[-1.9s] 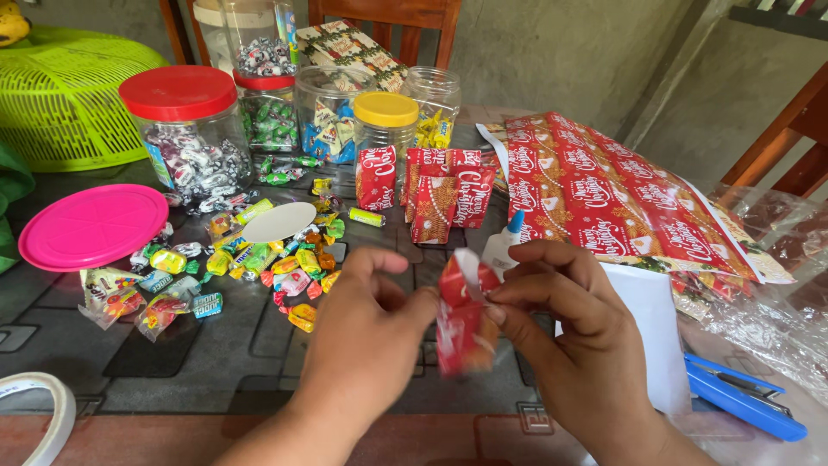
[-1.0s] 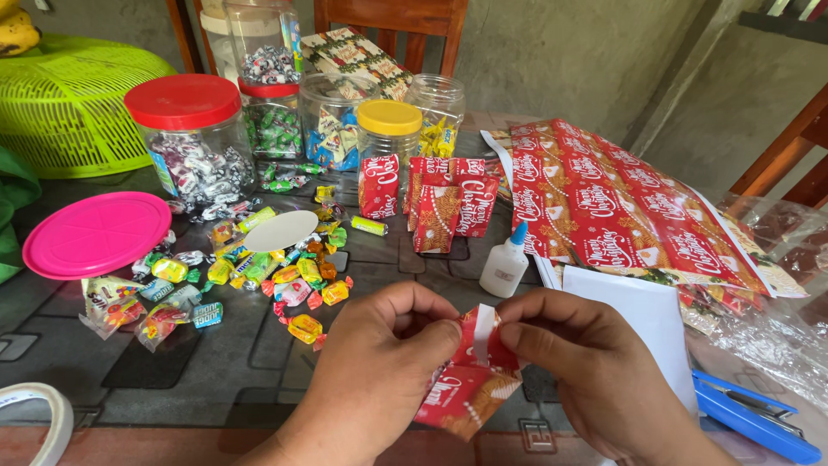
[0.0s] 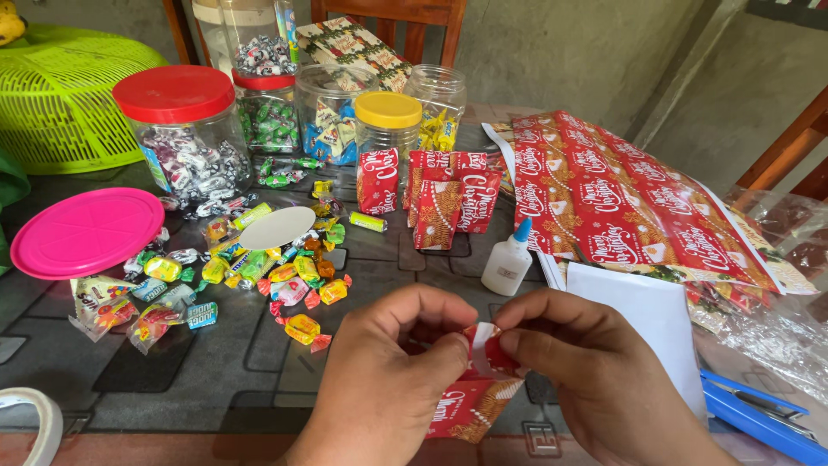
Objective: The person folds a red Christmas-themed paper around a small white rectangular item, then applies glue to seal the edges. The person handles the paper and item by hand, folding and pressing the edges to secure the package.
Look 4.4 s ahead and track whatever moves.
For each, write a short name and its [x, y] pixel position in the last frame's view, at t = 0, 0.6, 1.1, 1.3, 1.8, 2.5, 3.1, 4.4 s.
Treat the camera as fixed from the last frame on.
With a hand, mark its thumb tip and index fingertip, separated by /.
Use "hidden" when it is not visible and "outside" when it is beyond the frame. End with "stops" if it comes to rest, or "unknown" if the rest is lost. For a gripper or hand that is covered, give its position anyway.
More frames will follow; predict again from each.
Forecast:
small red Christmas paper packet: [475, 388] [491, 381] [488, 384] [485, 390] [484, 390] [486, 383] [474, 394] [479, 385]
left hand: [466, 344]/[471, 326] [486, 378]/[465, 359] [473, 356]/[482, 333] [472, 358]/[471, 339] [461, 346]/[449, 346] [467, 368]/[475, 323] [479, 357]/[482, 345] [488, 378]/[482, 331]
right hand: [518, 343]/[503, 327] [522, 338]/[505, 326] [529, 338]/[515, 324] [524, 339]/[510, 324] [511, 345]/[496, 325] [524, 340]/[505, 328] [513, 351]/[492, 334] [509, 356]/[501, 351]

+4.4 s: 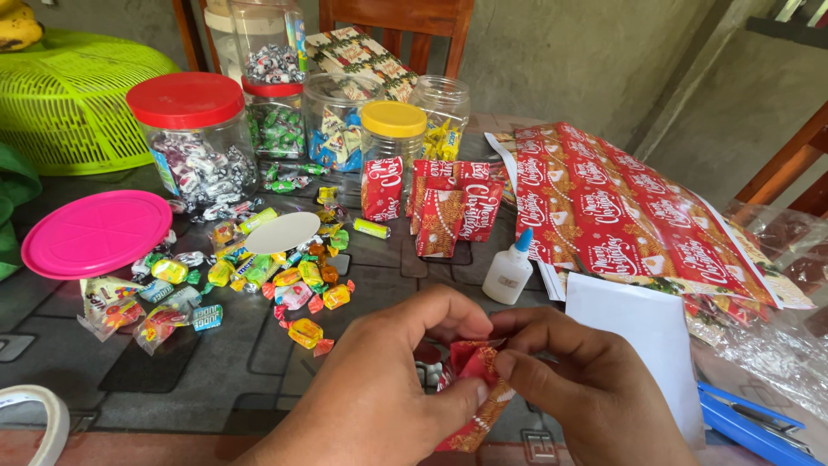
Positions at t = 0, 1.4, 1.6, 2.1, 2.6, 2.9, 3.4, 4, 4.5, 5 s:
small red Christmas paper packet: [479, 392] [478, 358] [465, 340] [474, 296] [444, 328] [444, 324] [447, 312] [456, 330] [456, 340] [454, 364]
left hand: [488, 385]/[482, 338] [437, 312]/[437, 297] [412, 284]/[418, 285] [448, 343]/[469, 326] [405, 328]/[408, 310] [433, 337]/[429, 338] [437, 323]/[425, 324] [446, 323]/[435, 323] [444, 311]/[439, 313] [455, 314]/[455, 320]
right hand: [508, 364]/[500, 358] [523, 364]/[514, 276] [582, 333]/[521, 266] [501, 333]/[497, 283] [499, 355]/[480, 332] [480, 347]/[467, 339] [478, 331]/[479, 318] [485, 321]/[479, 322] [489, 324]/[492, 298] [492, 320]/[482, 316]

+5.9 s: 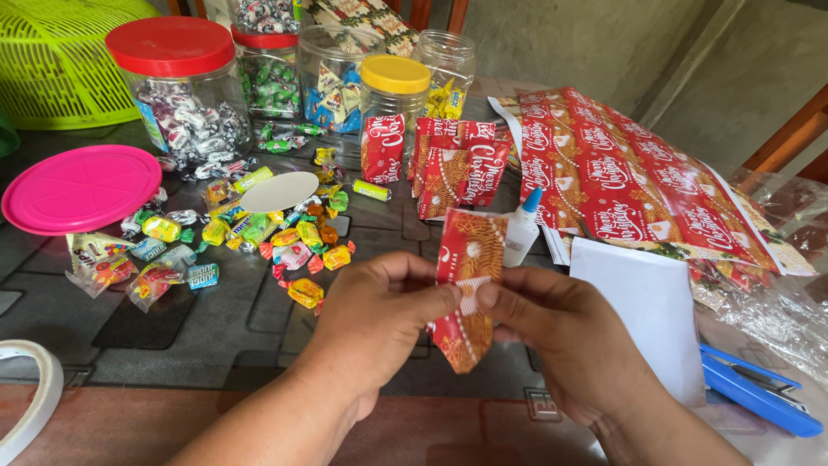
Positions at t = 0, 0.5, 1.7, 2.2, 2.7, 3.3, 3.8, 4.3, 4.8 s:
small red Christmas paper packet: [468, 290] [470, 286] [441, 337] [440, 351] [442, 357] [444, 362] [445, 361] [441, 365] [440, 370]
left hand: [458, 290]/[454, 286] [451, 301]/[451, 288] [420, 375]/[430, 338] [419, 394]/[414, 357] [424, 384]/[418, 369] [431, 387]/[423, 376] [428, 367]/[411, 366] [433, 405]/[421, 374] [414, 387]/[410, 376]
right hand: [496, 294]/[480, 291] [483, 300]/[467, 302] [462, 334]/[456, 328] [468, 400]/[475, 365] [467, 389]/[483, 361] [461, 387]/[472, 365] [460, 356]/[471, 363] [463, 386]/[469, 368] [452, 392]/[459, 387]

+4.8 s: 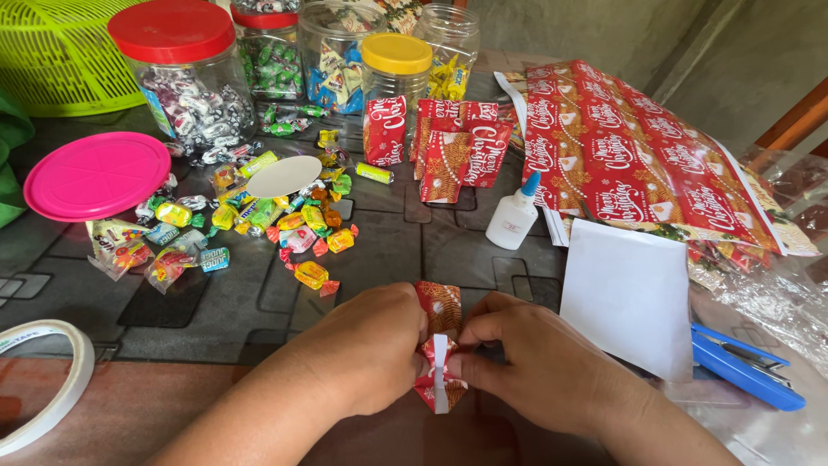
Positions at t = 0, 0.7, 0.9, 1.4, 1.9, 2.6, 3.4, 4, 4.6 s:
small red Christmas paper packet: [440, 346] [442, 345] [442, 344] [443, 339] [440, 333] [442, 335] [445, 331] stops
left hand: [415, 362]/[411, 350] [420, 368]/[421, 352] [413, 366]/[414, 353] [425, 362]/[425, 349] [425, 374]/[431, 347] [429, 378]/[428, 344] [448, 437]/[429, 331] [422, 391]/[434, 367] [436, 400]/[443, 368]
right hand: [451, 366]/[458, 362] [462, 364]/[468, 351] [464, 362]/[470, 353] [455, 345]/[467, 347] [464, 379]/[453, 336] outside/[457, 341] [479, 423]/[455, 347] [486, 397]/[463, 357] [502, 365]/[490, 342]

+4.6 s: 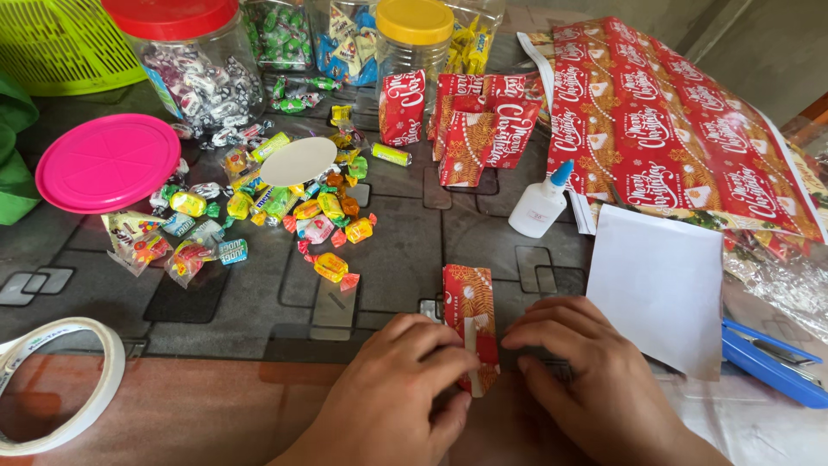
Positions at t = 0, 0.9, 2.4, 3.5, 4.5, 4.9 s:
left hand: [460, 403]/[467, 371] [463, 443]/[484, 399] [456, 394]/[456, 387] [456, 377]/[457, 358] [460, 377]/[456, 341] [458, 378]/[458, 350]
right hand: [527, 366]/[514, 343] [496, 364]/[499, 342] [494, 387]/[492, 375] [492, 389]/[494, 347] [494, 363]/[493, 346] [487, 360]/[489, 348]

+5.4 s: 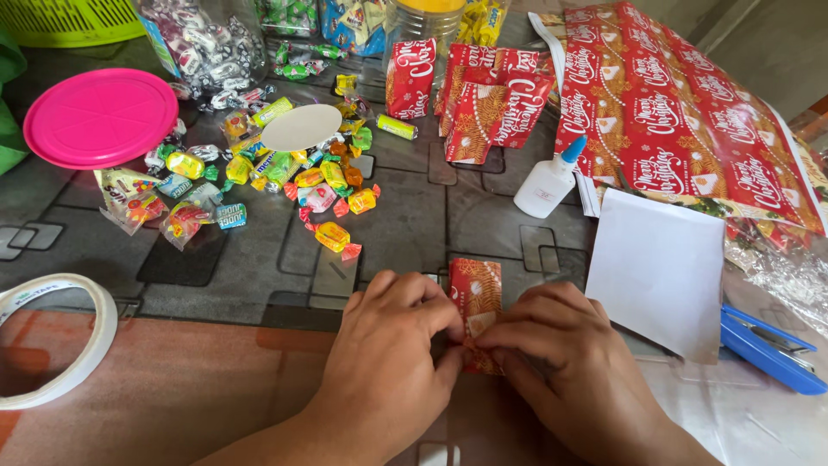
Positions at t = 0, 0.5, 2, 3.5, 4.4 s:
small red Christmas paper packet: [476, 315] [480, 313] [474, 313] [488, 348] [482, 345]
white glue bottle with blue nozzle: [546, 185] [546, 185] [546, 185] [551, 190] [582, 329]
left hand: [454, 354]/[450, 345] [451, 400]/[452, 349] [437, 423]/[454, 344] [477, 353]/[478, 330] [472, 341]/[464, 319]
right hand: [504, 363]/[489, 341] [521, 372]/[500, 329] [528, 415]/[495, 337] [539, 199]/[556, 188] [578, 360]/[562, 321]

